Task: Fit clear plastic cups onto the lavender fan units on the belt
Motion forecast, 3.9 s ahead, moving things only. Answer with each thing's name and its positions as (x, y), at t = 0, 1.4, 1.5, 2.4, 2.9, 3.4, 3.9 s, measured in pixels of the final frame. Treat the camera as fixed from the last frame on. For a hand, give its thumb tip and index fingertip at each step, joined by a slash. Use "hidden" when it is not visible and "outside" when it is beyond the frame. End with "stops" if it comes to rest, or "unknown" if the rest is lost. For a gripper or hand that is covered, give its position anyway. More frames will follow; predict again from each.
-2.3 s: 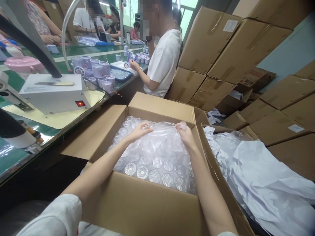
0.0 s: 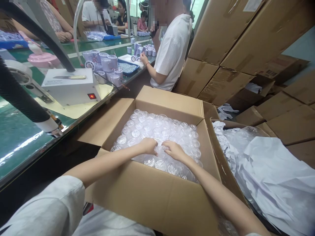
bunch of clear plastic bags: (172, 148) (176, 144) (184, 140) (182, 157) (180, 149) (181, 149) hidden
left hand: (158, 151)/(155, 147) (158, 136)/(158, 137) (162, 133)/(163, 133) (151, 164)/(148, 164) (159, 137)/(152, 142) (148, 136)/(148, 136) (162, 168)/(165, 171)
right hand: (164, 147)/(163, 146) (183, 130)/(181, 130) (192, 128)/(188, 127) (179, 154)/(173, 157) (187, 141)/(184, 139) (184, 142)/(185, 143) unknown

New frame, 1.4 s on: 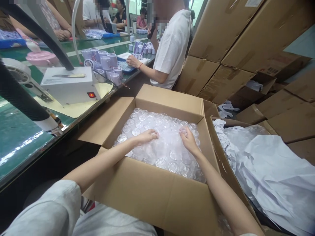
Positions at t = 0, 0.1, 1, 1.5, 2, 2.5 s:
bunch of clear plastic bags: (176, 143) (184, 138) (182, 155) (180, 147) (181, 148) hidden
left hand: (158, 135)/(158, 136) (162, 132)/(163, 132) (151, 163)/(148, 163) (159, 136)/(152, 141) (147, 135)/(148, 135) (162, 167)/(165, 170)
right hand: (183, 129)/(181, 128) (191, 127)/(188, 125) (178, 153)/(173, 156) (187, 140)/(184, 138) (183, 140)/(184, 142) unknown

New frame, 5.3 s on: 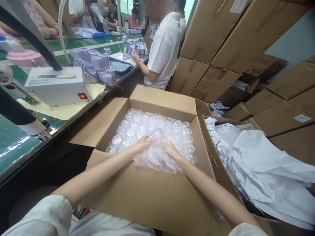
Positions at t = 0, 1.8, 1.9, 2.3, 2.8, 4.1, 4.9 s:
bunch of clear plastic bags: (157, 155) hidden (185, 144) (184, 144) (183, 142) hidden (184, 157)
small wad of clear plastic bags: hidden hidden hidden hidden (133, 149) (125, 149) (124, 147)
left hand: (157, 140)/(155, 137) (140, 159)/(142, 163) (141, 159)/(140, 161) (137, 159)/(142, 158) (140, 146)/(142, 150) (140, 141)/(137, 141) (138, 134)/(131, 136)

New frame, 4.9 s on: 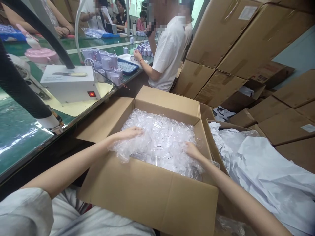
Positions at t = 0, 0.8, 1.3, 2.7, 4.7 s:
bunch of clear plastic bags: (186, 159) (185, 160) (184, 160) (203, 161) (188, 165)
small wad of clear plastic bags: (129, 146) (130, 147) hidden (135, 144) (133, 155)
right hand: (178, 146)/(178, 144) (178, 147)/(178, 147) (177, 146)/(178, 145) (192, 145)/(192, 148) (182, 152)/(176, 149)

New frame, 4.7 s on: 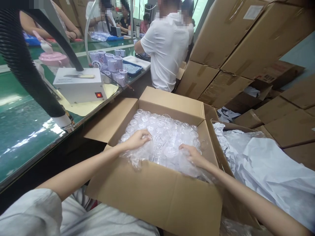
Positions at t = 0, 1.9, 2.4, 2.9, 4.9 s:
bunch of clear plastic bags: (193, 165) hidden (191, 170) (195, 167) (255, 154)
small wad of clear plastic bags: (138, 153) (128, 154) (131, 151) (133, 144) hidden
left hand: (150, 138)/(151, 141) (140, 145)/(138, 144) (144, 142)/(143, 139) (151, 137)/(152, 130) (172, 130)/(170, 126)

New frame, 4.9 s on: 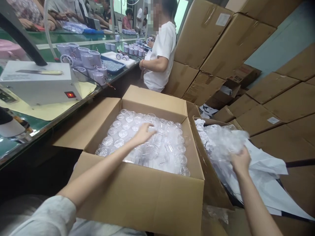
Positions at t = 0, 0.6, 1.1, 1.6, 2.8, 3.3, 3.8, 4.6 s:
bunch of clear plastic bags: (227, 146) (232, 147) (235, 148) hidden hidden hidden hidden hidden
bunch of clear plastic bags: hidden hidden hidden (146, 128) (152, 126) (147, 124) (153, 132) hidden
left hand: (156, 130)/(154, 126) (138, 129)/(136, 125) (139, 121)/(138, 120) (131, 119)/(131, 121) (138, 109)/(138, 110) unknown

